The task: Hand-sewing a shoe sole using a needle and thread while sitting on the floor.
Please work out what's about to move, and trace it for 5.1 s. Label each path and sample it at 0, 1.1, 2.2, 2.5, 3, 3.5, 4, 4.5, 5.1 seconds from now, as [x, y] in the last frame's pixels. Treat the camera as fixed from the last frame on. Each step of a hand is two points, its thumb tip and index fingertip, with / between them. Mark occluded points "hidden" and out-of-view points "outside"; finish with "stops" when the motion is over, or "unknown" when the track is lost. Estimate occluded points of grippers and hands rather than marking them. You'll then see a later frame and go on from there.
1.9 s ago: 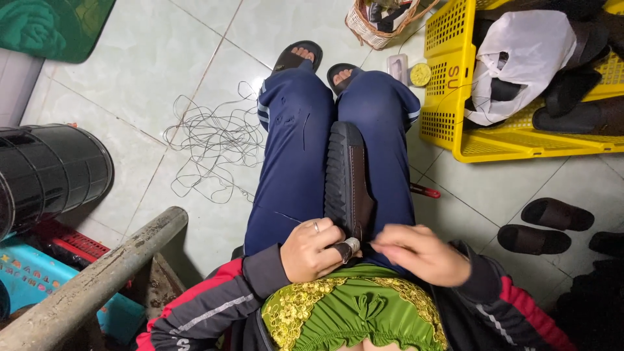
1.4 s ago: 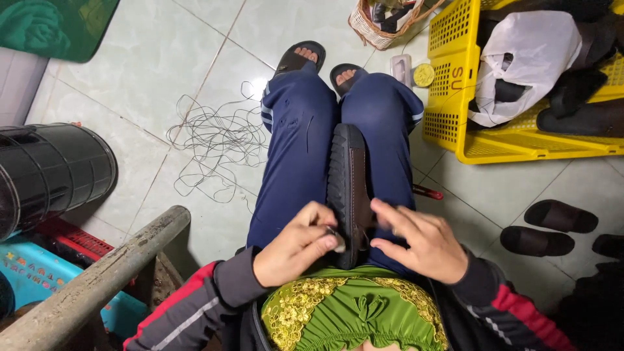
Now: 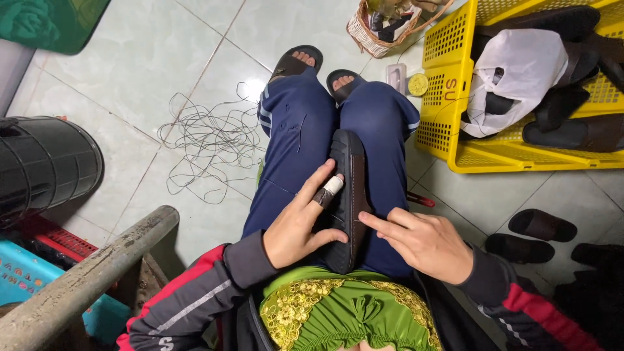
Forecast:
wooden-handled sewing awl: hidden hidden hidden hidden [417, 235] [389, 231] [495, 211] [412, 248] hidden
long black thread: [210, 144] [210, 144] [213, 146] [211, 146] [219, 144] [221, 145] [219, 143] [220, 136] [212, 139]
left hand: [352, 236]/[343, 173] [354, 243]/[345, 178] [346, 233]/[338, 197] [346, 237]/[341, 197] [324, 229]/[334, 207] [372, 249]/[366, 242] [342, 236]/[329, 212] [347, 193]/[369, 209] [243, 131]/[238, 127]
right hand: [385, 232]/[360, 216] [376, 231]/[355, 213] [365, 228]/[360, 214] [366, 228]/[360, 214] [410, 240]/[379, 227] [390, 236]/[382, 226] [523, 208]/[514, 167] [383, 247]/[377, 241] [391, 227]/[372, 207]

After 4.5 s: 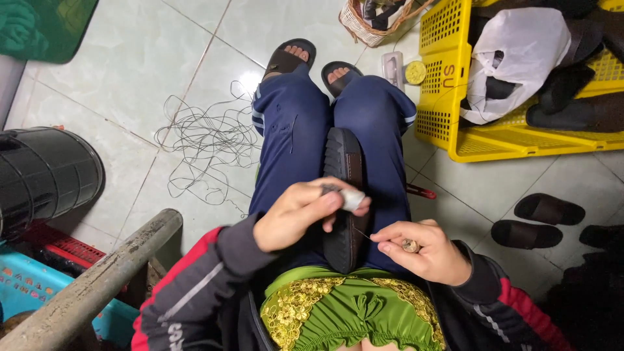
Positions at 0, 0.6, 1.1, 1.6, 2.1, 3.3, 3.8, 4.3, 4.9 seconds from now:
brown slide sandal with black sole: [344, 205] [341, 201] [337, 204] [337, 204] [341, 202] [329, 201] [336, 203] [331, 190] [323, 198]
wooden-handled sewing awl: [409, 246] hidden hidden hidden hidden [493, 199] [390, 249] [385, 225] hidden
long black thread: [207, 142] [202, 144] [193, 149] [193, 149] [198, 147] [207, 148] [197, 149] [196, 133] [185, 138]
left hand: [339, 197]/[362, 211] [232, 135]/[226, 131] [347, 236]/[337, 172] [346, 239]/[328, 199] [338, 222]/[334, 197] [315, 248]/[298, 252] [326, 238]/[320, 245] [303, 120]/[337, 134] [336, 235]/[322, 156]
right hand: [381, 246]/[374, 240] [388, 225]/[367, 206] [382, 222]/[355, 207] [362, 227]/[357, 212] [359, 224]/[352, 206] [512, 182]/[496, 171] [372, 247]/[361, 232] [359, 225]/[349, 219] [368, 223]/[349, 201]

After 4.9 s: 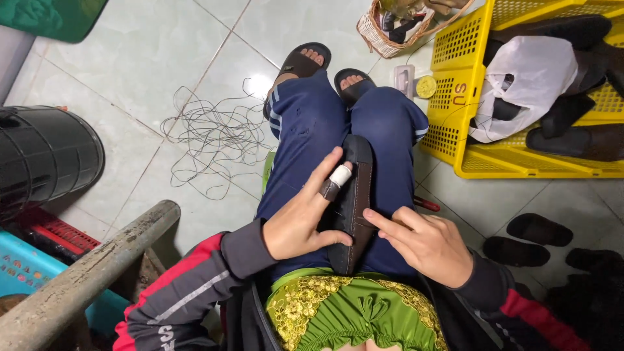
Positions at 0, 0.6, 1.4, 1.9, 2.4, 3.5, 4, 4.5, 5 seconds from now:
brown slide sandal with black sole: [352, 206] [354, 201] [354, 200] [357, 191] [355, 199] [353, 198] [353, 204] stops
wooden-handled sewing awl: hidden hidden hidden hidden [395, 237] [400, 228] [403, 218] [406, 217] [411, 218]
long black thread: [213, 138] [213, 138] [198, 137] [210, 136] [215, 137] [218, 126] [210, 138] stops
left hand: [354, 242]/[349, 164] [357, 240]/[353, 166] [350, 226]/[339, 212] [366, 225]/[369, 214] [353, 250]/[341, 245] [354, 117]/[377, 128] [355, 221]/[354, 163] [359, 234]/[352, 164] [349, 227]/[332, 220]
right hand: [382, 232]/[367, 210] [372, 231]/[363, 208] [367, 230]/[365, 210] [436, 233]/[402, 215] [400, 241]/[389, 240] [375, 224]/[369, 216] [389, 222]/[366, 204] [399, 219]/[368, 204] [378, 222]/[372, 206]

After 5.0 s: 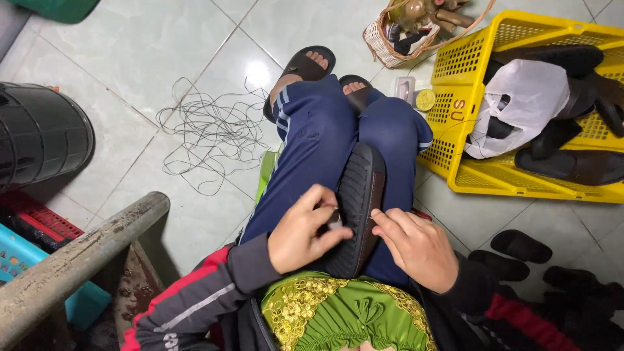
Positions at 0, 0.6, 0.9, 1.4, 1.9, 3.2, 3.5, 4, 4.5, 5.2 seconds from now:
brown slide sandal with black sole: [358, 210] [358, 209] [362, 198] [359, 193] [361, 202] [359, 209] [360, 206] [360, 206] [357, 214] [353, 210]
wooden-handled sewing awl: [410, 228] [416, 230] [419, 231] [439, 233] [410, 230] hidden [411, 250] [403, 226] [388, 220] [370, 213]
long black thread: [211, 134] [214, 131] [219, 133] [221, 133] [229, 130] [225, 130] [228, 127] [222, 121] [210, 135] [210, 135]
left hand: [351, 233]/[333, 225] [353, 232]/[355, 206] [375, 240]/[369, 213] [369, 233]/[378, 199] [370, 242]/[356, 240] [343, 231]/[323, 212] [349, 221]/[338, 235] [322, 115]/[333, 144] [362, 237]/[364, 167] [362, 239]/[362, 167]
right hand: [378, 229]/[373, 214] [382, 227]/[371, 211] [414, 234]/[380, 216] [434, 238]/[402, 219] [404, 233]/[394, 221] [451, 222]/[434, 191] [389, 250]/[383, 242] [386, 229]/[380, 207] [394, 225]/[373, 207] [368, 222]/[364, 203]

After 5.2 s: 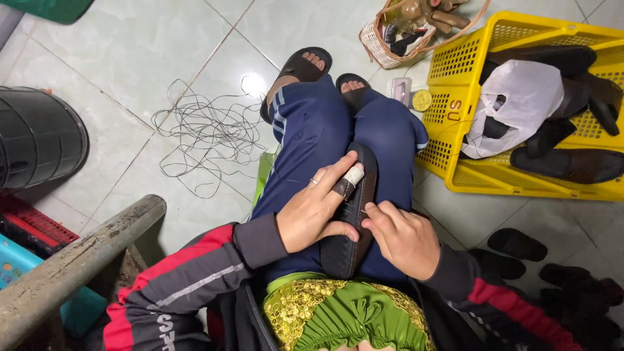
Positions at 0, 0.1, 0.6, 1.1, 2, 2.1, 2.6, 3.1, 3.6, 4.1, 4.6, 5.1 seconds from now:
brown slide sandal with black sole: [351, 211] [352, 212] [351, 214] [359, 194] [361, 207] stops
wooden-handled sewing awl: [369, 214] [371, 217] [380, 225] [386, 225] [398, 227] [398, 226] [425, 229] [413, 227] [400, 219] hidden hidden hidden
long black thread: [207, 135] [207, 135] [197, 137] [209, 137] [219, 137] [219, 135] [215, 136] [214, 132] [199, 131] [206, 141] stops
left hand: [360, 240]/[360, 168] [359, 242]/[360, 170] [339, 210]/[345, 202] [372, 228]/[355, 227] [365, 242]/[358, 238] [364, 243]/[356, 239] [346, 223]/[328, 214] [366, 127]/[382, 142] [292, 138]/[290, 133] [360, 225]/[362, 167] [359, 221]/[362, 167] [390, 280]/[407, 234]
right hand: [366, 223]/[362, 204] [368, 224]/[367, 208] [371, 225]/[370, 206] [438, 235]/[407, 213] [394, 227]/[385, 217] [394, 228]/[386, 218] [398, 236]/[400, 194] [381, 226]/[373, 220] [394, 227]/[379, 198] [395, 219]/[374, 202] [369, 215]/[368, 199] [396, 267]/[396, 238]

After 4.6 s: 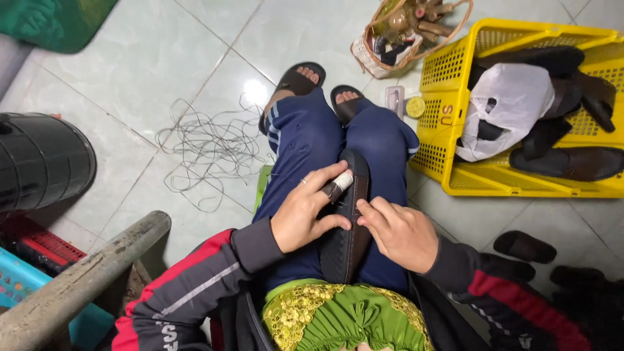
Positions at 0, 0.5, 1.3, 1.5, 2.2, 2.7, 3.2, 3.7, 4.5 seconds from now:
brown slide sandal with black sole: [346, 216] [346, 212] [346, 212] [346, 212] [345, 219] [350, 214] [347, 218] [348, 224] [355, 233]
wooden-handled sewing awl: hidden hidden [383, 240] [383, 240] [368, 220] [393, 230] [414, 240] [433, 248] [408, 247]
long black thread: [208, 152] [208, 152] [208, 152] [208, 152] [208, 152] [211, 147] [205, 152] [197, 159] [203, 168]
left hand: [351, 225]/[350, 173] [379, 279]/[392, 234] [383, 320]/[383, 296] [372, 311]/[372, 289] [327, 227]/[344, 222] [343, 223]/[340, 190] [353, 239]/[350, 186] [377, 246]/[375, 190] [375, 250]/[367, 180]
right hand: [362, 220]/[360, 203] [385, 267]/[383, 238] [384, 290]/[380, 281] [391, 313]/[392, 254] [364, 223]/[359, 206] [373, 219]/[364, 206] [428, 227]/[400, 204] [419, 236]/[422, 227] [390, 236]/[389, 232]

